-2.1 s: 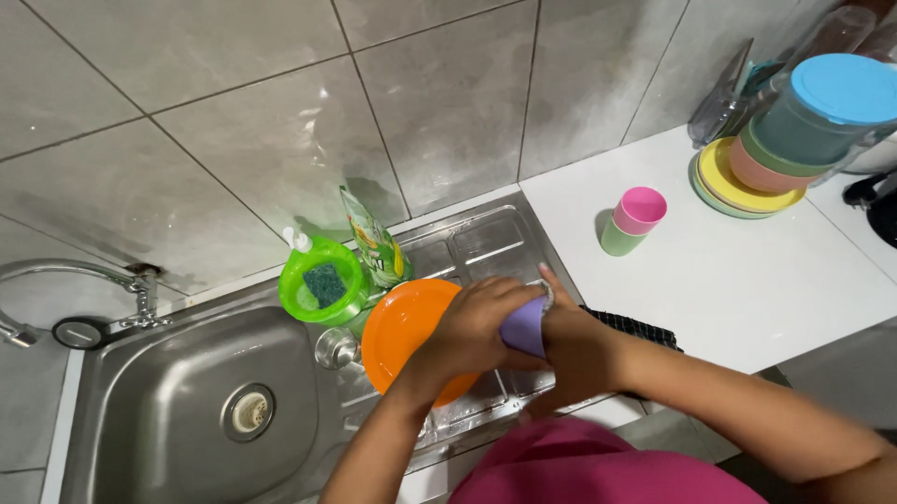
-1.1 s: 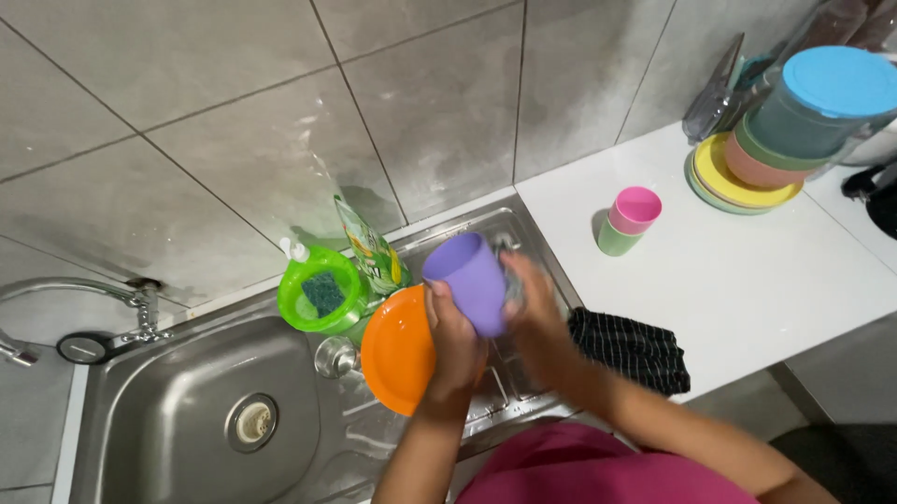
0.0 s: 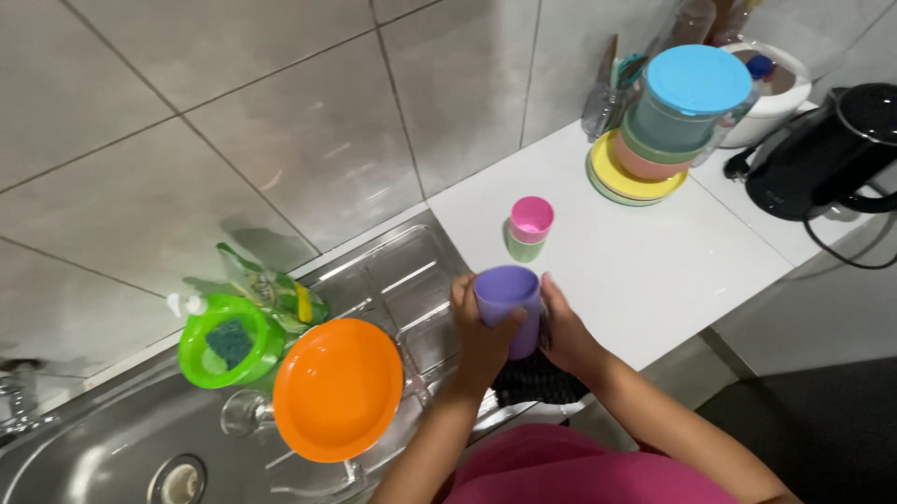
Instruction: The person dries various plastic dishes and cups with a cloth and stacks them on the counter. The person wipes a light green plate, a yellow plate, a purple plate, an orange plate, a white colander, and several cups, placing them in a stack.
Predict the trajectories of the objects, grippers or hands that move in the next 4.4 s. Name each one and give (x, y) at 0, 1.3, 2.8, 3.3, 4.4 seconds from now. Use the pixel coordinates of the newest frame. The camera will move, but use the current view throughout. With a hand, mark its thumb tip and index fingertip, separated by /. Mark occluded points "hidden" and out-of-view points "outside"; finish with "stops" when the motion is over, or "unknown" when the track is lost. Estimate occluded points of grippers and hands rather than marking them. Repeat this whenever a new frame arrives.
purple plastic cup: (509, 307) (537, 207) stops
clear drinking glass: (245, 413) (245, 413) (210, 441) hidden (342, 322)
grey-green checked cloth: (544, 325) (601, 279) (383, 366) (283, 386) (377, 333)
left hand: (521, 310)/(491, 281) (485, 284)/(448, 267) (160, 457)/(205, 429) (277, 390)/(305, 355) (312, 332)/(326, 302)
right hand: (545, 276)/(501, 278) (627, 271)/(595, 242) (374, 337)/(373, 329) (311, 442)/(273, 408) (376, 363)/(378, 301)

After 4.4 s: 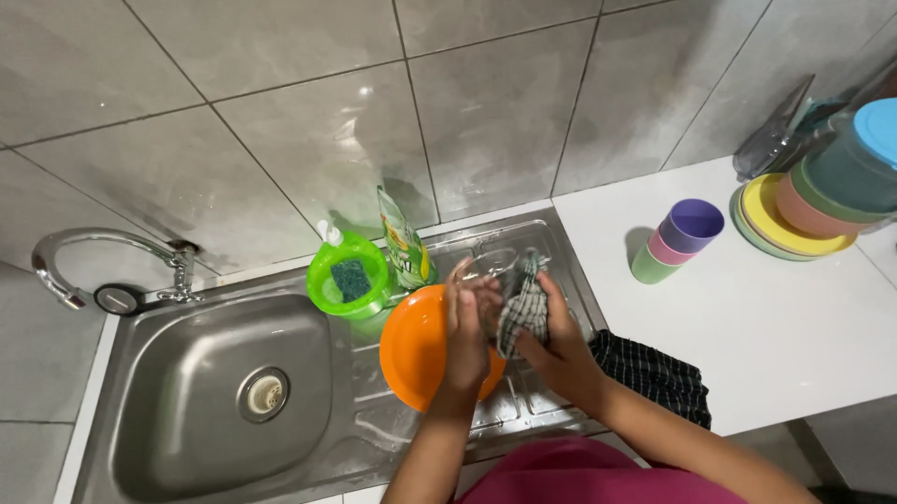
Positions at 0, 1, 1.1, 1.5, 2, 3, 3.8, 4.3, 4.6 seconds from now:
clear drinking glass: (491, 287) (497, 280) (513, 294) (504, 281) (508, 282) (506, 306) (494, 276) (504, 272) (526, 319)
grey-green checked cloth: (524, 307) (519, 289) (532, 273) (534, 318) (550, 290) (536, 303) (598, 253) (533, 284) (550, 274)
left hand: (465, 289)/(473, 263) (485, 294)/(497, 273) (520, 307)/(508, 272) (534, 308)/(485, 260) (532, 327)/(507, 274) (542, 341)/(511, 275) (515, 299)/(482, 251) (506, 283)/(497, 255) (506, 289)/(525, 270)
right hand: (519, 335)/(530, 275) (517, 302)/(522, 261) (543, 272)/(532, 244) (536, 304)/(508, 303) (556, 298)/(546, 255) (557, 307)/(539, 272) (587, 259)/(577, 258) (517, 297)/(536, 245) (551, 287)/(534, 247)

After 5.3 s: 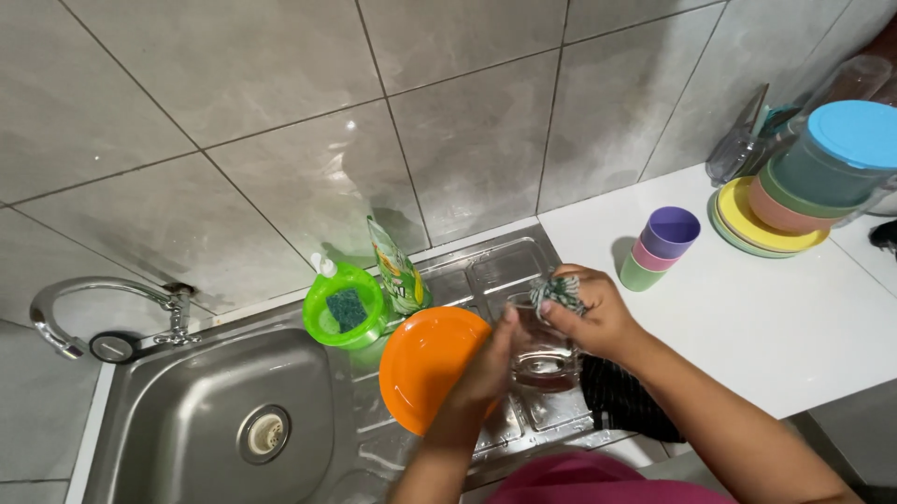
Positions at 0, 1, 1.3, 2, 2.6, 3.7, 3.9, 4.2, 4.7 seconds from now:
purple plastic cup: (669, 232) (669, 232) (669, 232) (669, 232) (720, 201) (786, 181) (765, 160) (728, 149) (752, 92)
nested pink and green cups: (645, 265) (645, 265) (645, 265) (645, 265) (689, 237) (746, 215) (736, 199) (711, 187) (734, 131)
clear drinking glass: (541, 346) (540, 312) (551, 315) (610, 305) (622, 272) hidden hidden hidden hidden
grey-green checked cloth: (559, 294) (555, 312) (585, 338) (681, 321) (692, 262) (773, 291) (762, 287) (757, 301) (786, 313)
left hand: (512, 308)/(551, 318) (575, 356)/(526, 281) (584, 337)/(532, 283) (648, 320)/(600, 283) (651, 286)/(612, 253) (748, 239)/(720, 203) (739, 225)/(708, 189) (717, 209)/(684, 178) (733, 160)/(706, 132)
right hand: (542, 310)/(558, 324) (572, 302)/(538, 307) (588, 313)/(553, 312) (677, 309)/(681, 315) (681, 251)/(686, 229) (768, 281)/(752, 258) (770, 275)/(748, 269) (760, 290)/(745, 290) (788, 295)/(774, 301)

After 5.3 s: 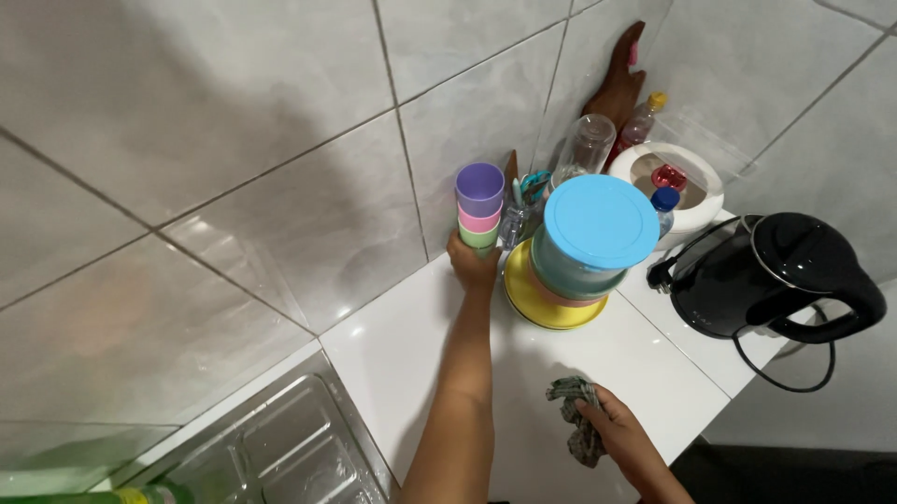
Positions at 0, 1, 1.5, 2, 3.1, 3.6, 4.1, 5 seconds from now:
purple plastic cup: (479, 189) (503, 170) stops
nested pink and green cups: (479, 228) (496, 220) stops
grey-green checked cloth: (579, 416) outside outside outside outside outside outside outside
left hand: (499, 248)/(459, 227) outside/(367, 503) outside outside outside outside outside outside
right hand: (581, 402)/(571, 398) (400, 493)/(383, 480) outside outside/(263, 479) outside outside outside outside

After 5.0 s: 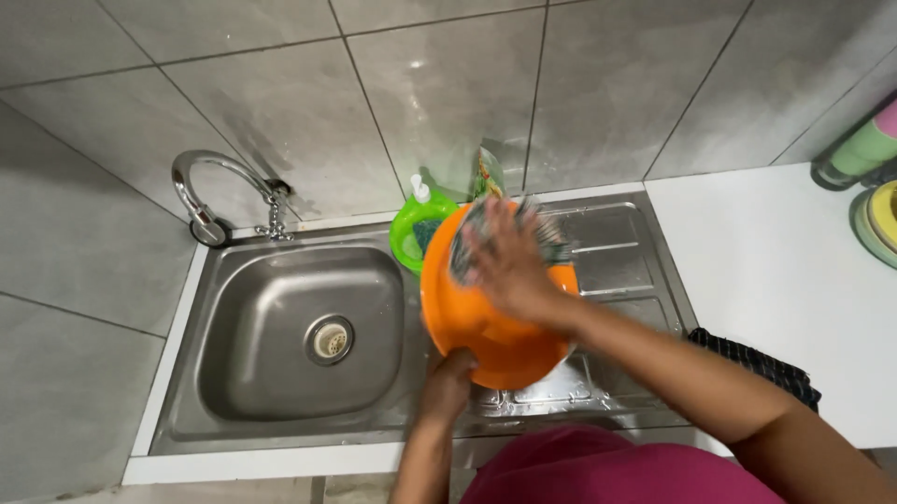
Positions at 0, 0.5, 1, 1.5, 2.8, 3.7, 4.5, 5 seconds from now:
grey-green checked cloth: (498, 238) (488, 225) (492, 276) (506, 298) (496, 275) (486, 301) (484, 260) (491, 230)
orange plastic plate: (499, 298) (501, 298) (451, 284) (466, 272) (510, 299) (485, 276) (477, 307) (492, 305)
left hand: (469, 353)/(473, 342) (472, 362)/(474, 362) (430, 348)/(432, 331) (449, 326)/(450, 304) (472, 312)/(491, 331) (427, 301)/(463, 289) (425, 315)/(454, 307) (461, 312)/(485, 316)
right hand: (473, 276)/(461, 234) (481, 252)/(474, 207) (504, 307)/(483, 272) (516, 331)/(498, 291) (496, 316)/(472, 281) (486, 359)/(465, 336) (505, 308)/(487, 275) (500, 252)/(488, 216)

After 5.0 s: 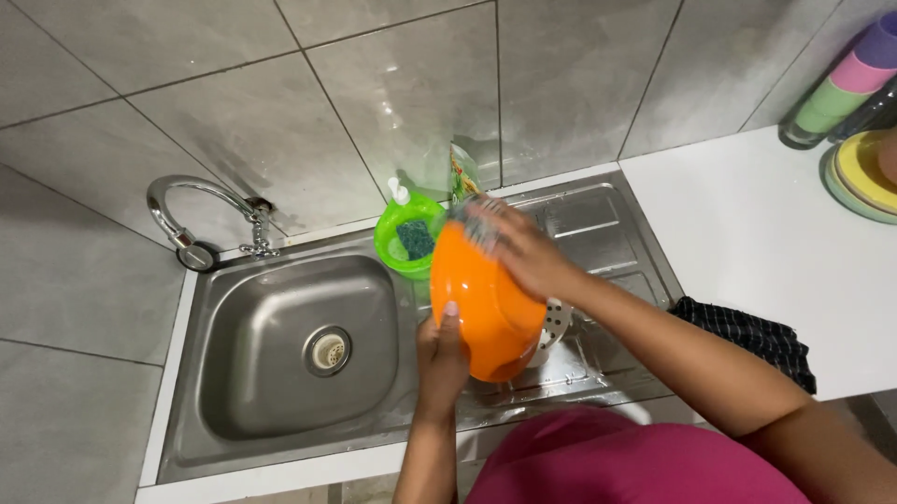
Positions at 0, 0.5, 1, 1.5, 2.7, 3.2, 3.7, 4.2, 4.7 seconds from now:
grey-green checked cloth: (478, 223) (541, 291) (711, 296) hidden outside stops
orange plastic plate: (485, 297) (496, 256) (635, 230) (896, 266) (817, 266) (808, 282) stops
stack of plates and blue-lidded containers: (865, 174) (865, 174) (865, 174) (865, 174) (865, 174) outside outside outside outside
left hand: (454, 307)/(479, 309) (439, 275)/(467, 252) (606, 240)/(624, 230) outside (833, 298)/(867, 266) (827, 155)/(812, 150) (842, 148)/(844, 134) (853, 194)/(844, 182) (808, 235)/(798, 225)
right hand: (488, 244)/(472, 209) (539, 362)/(532, 329) (690, 330)/(723, 291) outside outside outside outside outside outside

